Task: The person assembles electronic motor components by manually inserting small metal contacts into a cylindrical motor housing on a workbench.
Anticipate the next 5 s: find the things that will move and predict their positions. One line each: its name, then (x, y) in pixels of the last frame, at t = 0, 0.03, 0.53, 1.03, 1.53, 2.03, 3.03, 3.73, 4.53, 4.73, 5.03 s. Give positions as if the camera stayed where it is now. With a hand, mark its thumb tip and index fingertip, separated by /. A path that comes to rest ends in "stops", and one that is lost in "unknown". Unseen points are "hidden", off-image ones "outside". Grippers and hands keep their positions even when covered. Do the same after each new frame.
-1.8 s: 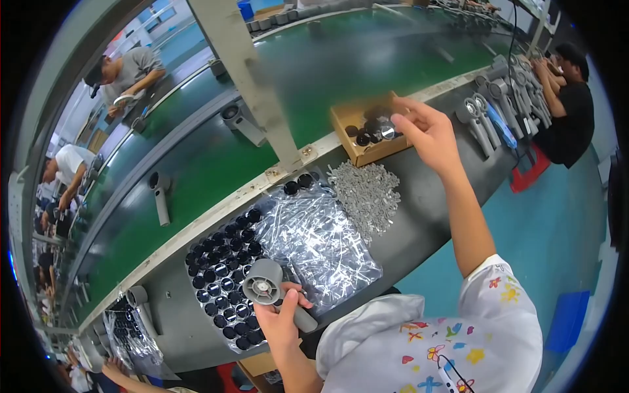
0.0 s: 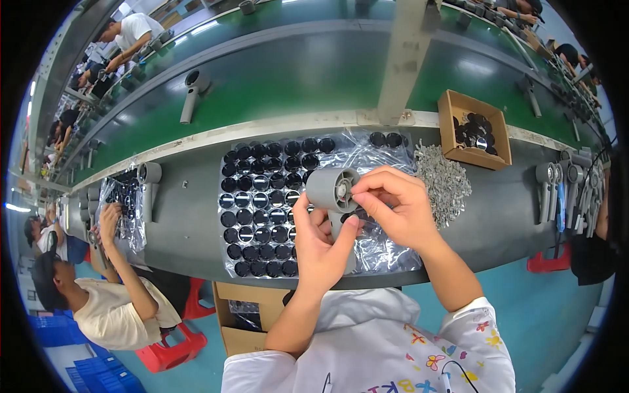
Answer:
grey handheld fan housing: (333, 203) (334, 204) (336, 200) (334, 211) (332, 215) (330, 218) (338, 195) stops
round black cap: (377, 140) (377, 140) (377, 140) (377, 140) (378, 138) (391, 139) (357, 171) stops
left hand: (353, 217)/(319, 187) (353, 217)/(318, 186) (354, 217)/(315, 186) (342, 217)/(324, 194) (340, 222)/(325, 197) (337, 224)/(319, 198) (356, 207)/(315, 171) stops
right hand: (362, 196)/(356, 187) (362, 197)/(357, 188) (362, 201)/(361, 195) (356, 219)/(340, 204) (383, 145)/(384, 141) (409, 133)/(392, 136) (366, 183)/(363, 160) stops

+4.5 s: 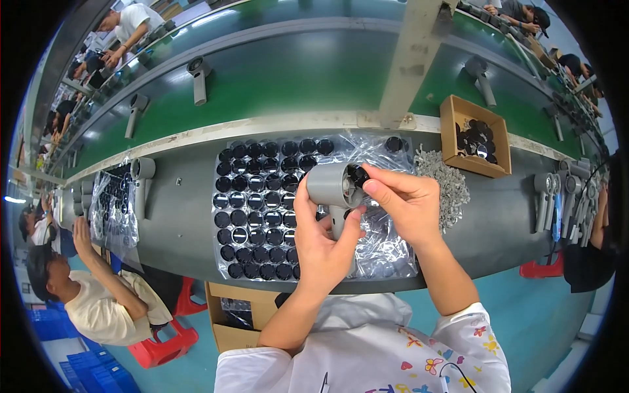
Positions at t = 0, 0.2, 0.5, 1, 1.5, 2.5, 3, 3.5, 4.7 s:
grey handheld fan housing: (334, 199) (335, 200) (335, 199) (334, 198) (332, 200) (345, 205) (347, 208) (338, 242) (345, 248)
round black cap: (359, 176) (359, 176) (360, 177) (356, 184) (350, 185) (352, 213) (351, 217) (335, 244) (354, 247)
left hand: (356, 212)/(314, 173) (356, 213)/(316, 172) (356, 212)/(317, 172) (355, 210)/(313, 172) (352, 214)/(313, 174) (349, 219)/(325, 177) (348, 219)/(331, 182) (294, 209)/(327, 204) (330, 214)/(342, 202)
right hand: (367, 185)/(365, 165) (368, 186)/(366, 165) (369, 187)/(366, 166) (365, 195)/(362, 175) (362, 202)/(353, 183) (358, 213)/(345, 170) (357, 220)/(353, 179) (365, 235)/(355, 185) (434, 324)/(425, 300)

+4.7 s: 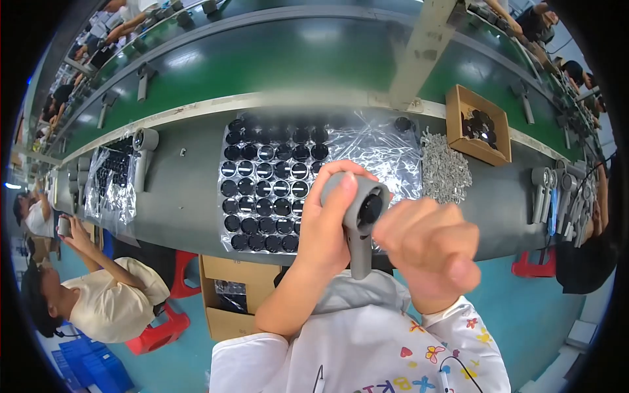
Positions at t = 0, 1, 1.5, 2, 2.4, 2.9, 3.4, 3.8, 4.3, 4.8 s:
grey handheld fan housing: (357, 216) (338, 211) (268, 126) (290, 43) (285, 36) (260, 52) stops
grey handheld fan housing: (388, 32) (388, 32) (388, 32) (388, 32) (388, 32) (344, 26) outside (343, 161) (315, 192) (322, 184)
round black cap: (371, 209) (354, 200) (276, 104) (280, 68) (282, 47) (285, 27) hidden hidden hidden hidden
left hand: (349, 174)/(358, 167) (345, 187)/(346, 158) (277, 81)/(290, 96) (318, 32)/(297, 29) (299, 25)/(280, 28) (327, 48)/(302, 57) (314, 32)/(330, 53) (352, 174)/(340, 139) (328, 200)/(306, 168) (331, 199)/(302, 168)
right hand: (465, 267)/(443, 259) (385, 211)/(375, 184) (440, 171)/(442, 161) (433, 168)/(433, 164) (436, 169)/(438, 168) (442, 165)/(444, 162) (454, 163)/(454, 159) (461, 155)/(462, 152) (403, 134)/(402, 124) (355, 170)/(351, 164)

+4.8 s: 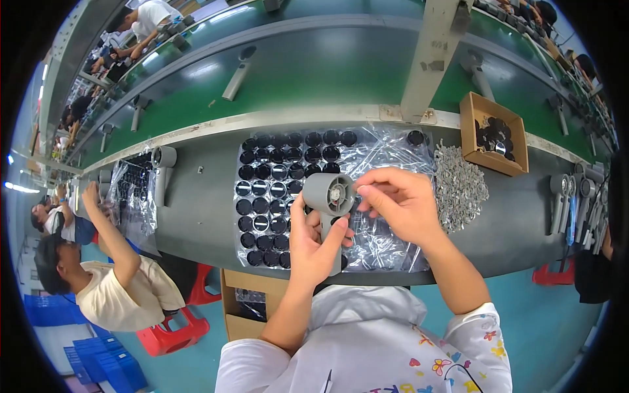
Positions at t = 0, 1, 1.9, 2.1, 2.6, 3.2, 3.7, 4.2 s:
right hand: (364, 192)/(360, 185) (353, 214)/(344, 204) (348, 211)/(343, 205) (343, 214)/(339, 207) (346, 209)/(340, 204) (343, 212)/(339, 204) (359, 215)/(336, 207) (353, 149)/(354, 141)

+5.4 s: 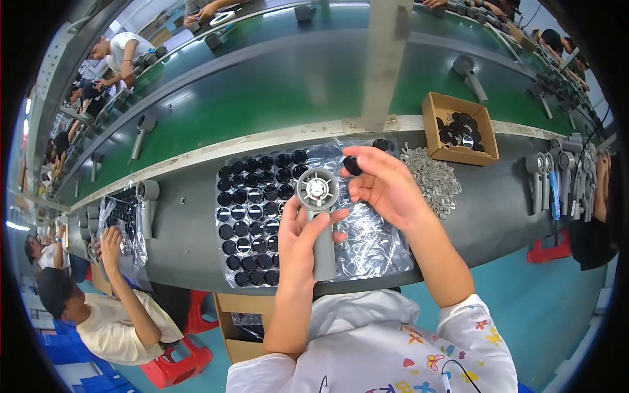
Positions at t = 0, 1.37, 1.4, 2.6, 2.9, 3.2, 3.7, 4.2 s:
grey handheld fan housing: (319, 208) (312, 205) (311, 206) (325, 217) (322, 217) (322, 223) (311, 212) (302, 103)
round black cap: (353, 165) (326, 187) (325, 188) (336, 230) (334, 229) (335, 240) (307, 207) (294, 99)
left hand: (325, 212)/(311, 189) (332, 210)/(304, 178) (331, 211)/(303, 179) (335, 233)/(303, 196) (329, 232)/(301, 196) (332, 244)/(294, 201) (299, 210)/(294, 178) (294, 113)/(283, 90)
right hand: (363, 160)/(348, 153) (343, 197)/(331, 188) (343, 198)/(330, 188) (341, 225)/(320, 194) (336, 233)/(316, 192) (339, 254)/(313, 194) (367, 194)/(356, 153) (414, 175)/(413, 165)

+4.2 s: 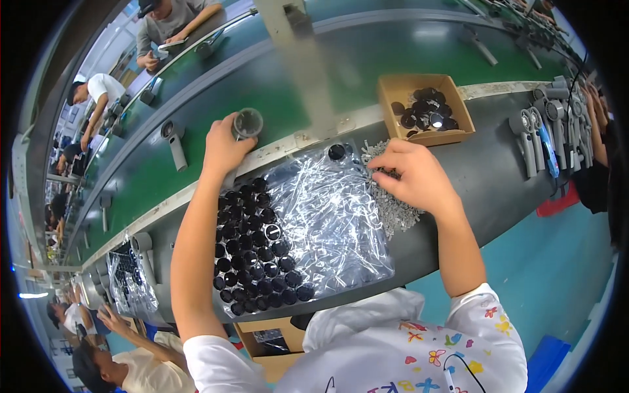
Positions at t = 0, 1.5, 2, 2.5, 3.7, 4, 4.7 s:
grey handheld fan housing: (243, 135) (178, 155) stops
grey handheld fan housing: (174, 140) (145, 154) (300, 233) (317, 220) (311, 226) (311, 224) (298, 224)
left hand: (251, 138)/(235, 117) (166, 176)/(175, 173) (321, 256)/(301, 215) (336, 246)/(303, 205) (330, 248)/(300, 209) (329, 246)/(296, 208) (319, 242)/(293, 210)
right hand: (381, 175)/(377, 165) (392, 157)/(389, 152) (364, 186)/(351, 186) (343, 218)/(347, 206) (337, 221)/(345, 202) (341, 221)/(351, 205) (337, 231)/(328, 211)

